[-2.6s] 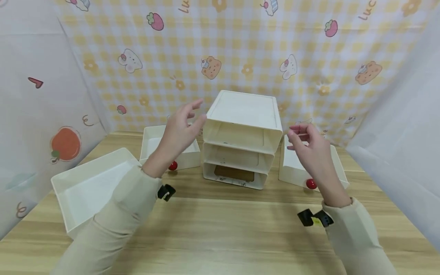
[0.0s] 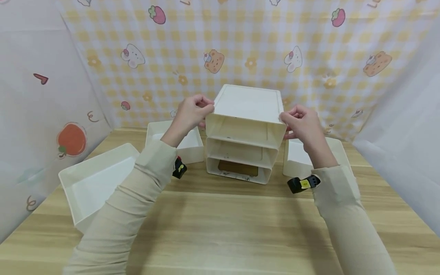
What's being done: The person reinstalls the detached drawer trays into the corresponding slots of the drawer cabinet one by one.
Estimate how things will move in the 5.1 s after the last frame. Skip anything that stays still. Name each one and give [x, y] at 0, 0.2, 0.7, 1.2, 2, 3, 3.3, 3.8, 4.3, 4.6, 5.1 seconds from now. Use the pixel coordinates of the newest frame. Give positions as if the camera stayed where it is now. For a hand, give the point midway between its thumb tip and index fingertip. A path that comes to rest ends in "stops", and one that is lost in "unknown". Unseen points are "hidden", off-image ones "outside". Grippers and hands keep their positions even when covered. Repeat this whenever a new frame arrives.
left hand: [210, 106] [210, 107] [210, 107] [209, 111] [209, 115] [209, 114] [210, 114] [205, 112] [186, 124] [153, 130] [96, 149]
right hand: [281, 117] [282, 118] [281, 118] [284, 123] [287, 127] stops

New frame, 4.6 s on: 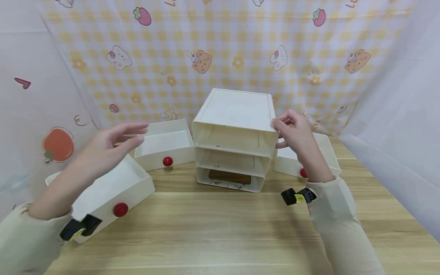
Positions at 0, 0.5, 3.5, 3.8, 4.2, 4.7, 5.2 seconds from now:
cream drawer tray with red knob: [107, 193] [107, 193] hidden hidden [105, 187] [127, 191] [146, 199]
left hand: [141, 131] [83, 153] unknown

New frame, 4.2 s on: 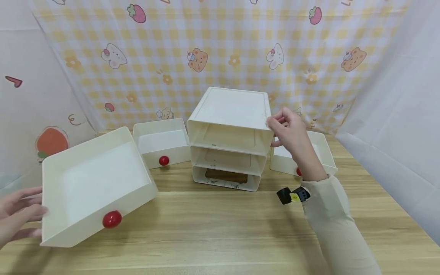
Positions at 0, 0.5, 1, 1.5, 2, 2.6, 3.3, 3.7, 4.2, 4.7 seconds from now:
cream drawer tray with red knob: [98, 187] [120, 191] [139, 199] [145, 206] [163, 211] [195, 215] [218, 217] stops
left hand: [42, 199] [66, 200] [86, 203] [90, 205] [111, 206] [151, 202] [176, 200] [180, 201] stops

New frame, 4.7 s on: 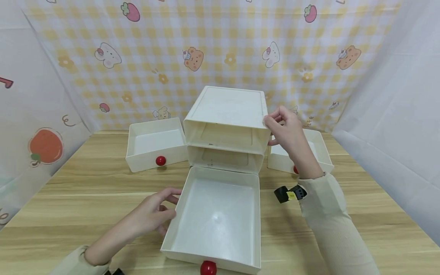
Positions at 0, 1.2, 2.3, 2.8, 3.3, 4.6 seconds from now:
cream drawer tray with red knob: [217, 218] [218, 214] [218, 207] [219, 201] [220, 197] [220, 197]
left hand: [178, 204] [179, 200] [182, 191] [184, 183] [185, 180] [183, 185]

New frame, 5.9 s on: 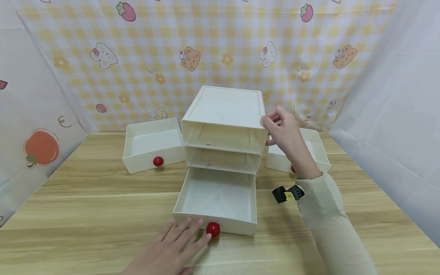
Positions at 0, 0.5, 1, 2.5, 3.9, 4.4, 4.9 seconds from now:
cream drawer tray with red knob: [218, 198] [217, 198] [217, 196] [220, 185] hidden [222, 179] [222, 178]
left hand: [202, 253] [205, 257] [203, 251] [209, 217] unknown

